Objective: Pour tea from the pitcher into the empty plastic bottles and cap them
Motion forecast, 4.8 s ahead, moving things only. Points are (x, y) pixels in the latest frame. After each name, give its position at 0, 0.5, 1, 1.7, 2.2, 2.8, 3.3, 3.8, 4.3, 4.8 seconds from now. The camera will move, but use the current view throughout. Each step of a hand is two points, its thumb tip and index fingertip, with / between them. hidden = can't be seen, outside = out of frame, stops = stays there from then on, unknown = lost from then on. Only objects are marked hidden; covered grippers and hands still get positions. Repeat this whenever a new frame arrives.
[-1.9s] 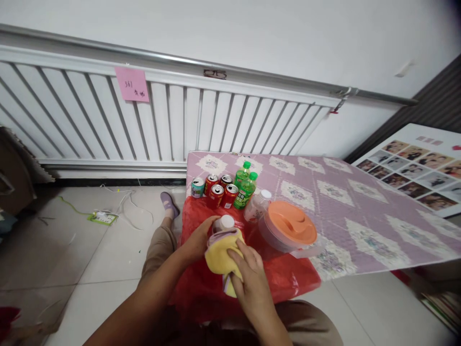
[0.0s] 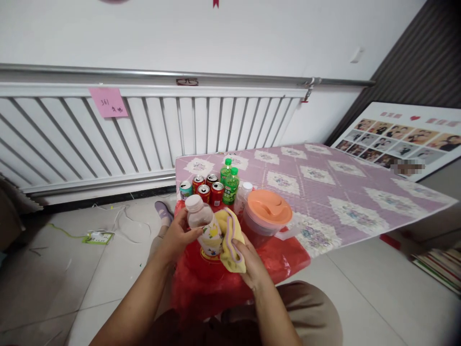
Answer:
clear plastic bottle with yellow label: (202, 221) (203, 219) (203, 220) (227, 230) (269, 268) (335, 217) (274, 185) (270, 185) stops
yellow cloth: (230, 240) (226, 260) (253, 254) (282, 248) (284, 255) stops
left hand: (205, 228)/(200, 207) (206, 226)/(195, 202) (209, 223)/(197, 206) (233, 234)/(220, 214) (283, 279)/(275, 240) (244, 233)/(238, 227) (236, 224)/(228, 219) (232, 223)/(227, 219) (230, 212)/(229, 204) (248, 192)/(256, 187)
right hand: (231, 238)/(229, 227) (226, 244)/(217, 247) unknown

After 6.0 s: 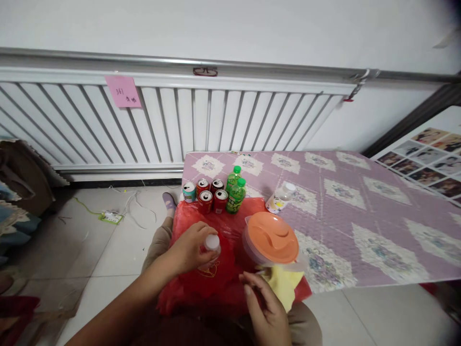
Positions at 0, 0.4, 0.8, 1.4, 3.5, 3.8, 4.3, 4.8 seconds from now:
white bottle cap: (212, 241) (211, 248) (212, 248) (211, 247) (212, 246) (222, 247) (226, 255) (226, 255)
left hand: (215, 250)/(218, 236) (214, 263)/(210, 228) (218, 265)/(216, 240) (215, 263)/(216, 240) (216, 259)/(216, 239) unknown
right hand: (247, 285)/(241, 275) (219, 253)/(223, 237) (206, 251)/(211, 234) (209, 251)/(210, 237) (207, 252)/(215, 232) (218, 251)/(225, 234) (222, 257)/(225, 245) (221, 256)/(225, 247)

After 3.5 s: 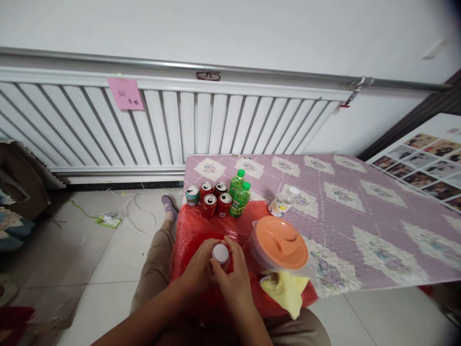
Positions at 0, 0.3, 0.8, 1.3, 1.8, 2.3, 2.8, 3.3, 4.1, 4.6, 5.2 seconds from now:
white bottle cap: (220, 253) (232, 253) (235, 261) (236, 262) (224, 280) (210, 285) (193, 227) (197, 222) stops
clear pitcher with orange lid: (277, 248) (277, 248) (277, 248) (277, 248) (277, 248) (277, 248) (277, 248) (277, 248) (277, 248) (272, 250) (262, 237)
right hand: (216, 258)/(223, 238) (228, 258)/(234, 240) (232, 264)/(234, 251) (232, 263)/(234, 253) (220, 286)/(222, 266) (204, 291)/(203, 267) (212, 299)/(209, 277) (224, 314)/(221, 294) (313, 270)/(306, 262) (299, 260)/(299, 274) (292, 244)/(294, 260)

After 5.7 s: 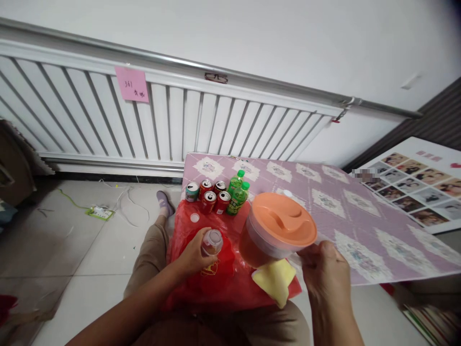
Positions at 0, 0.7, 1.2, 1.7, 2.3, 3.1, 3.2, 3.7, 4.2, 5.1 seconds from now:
clear pitcher with orange lid: (277, 230) (261, 250) (253, 246) (247, 245) (243, 245) (242, 246) (244, 246) (246, 244) stops
right hand: (317, 237)/(317, 255) (311, 248)/(321, 274) (298, 243)/(312, 268) (287, 236)/(297, 258) (282, 234)/(295, 255) (279, 232)/(296, 254) stops

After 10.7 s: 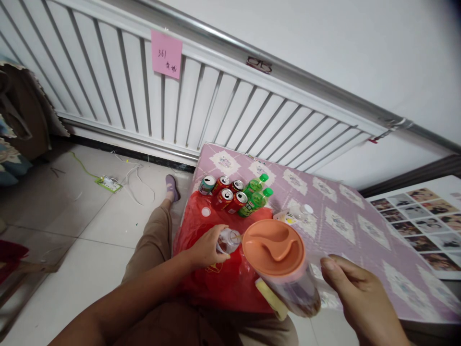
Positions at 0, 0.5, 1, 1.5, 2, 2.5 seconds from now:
right hand: (315, 257)/(325, 279) (316, 258)/(328, 281) (320, 256)/(328, 279) (323, 256)/(336, 281) (329, 258)/(337, 277) (330, 257)/(344, 280)

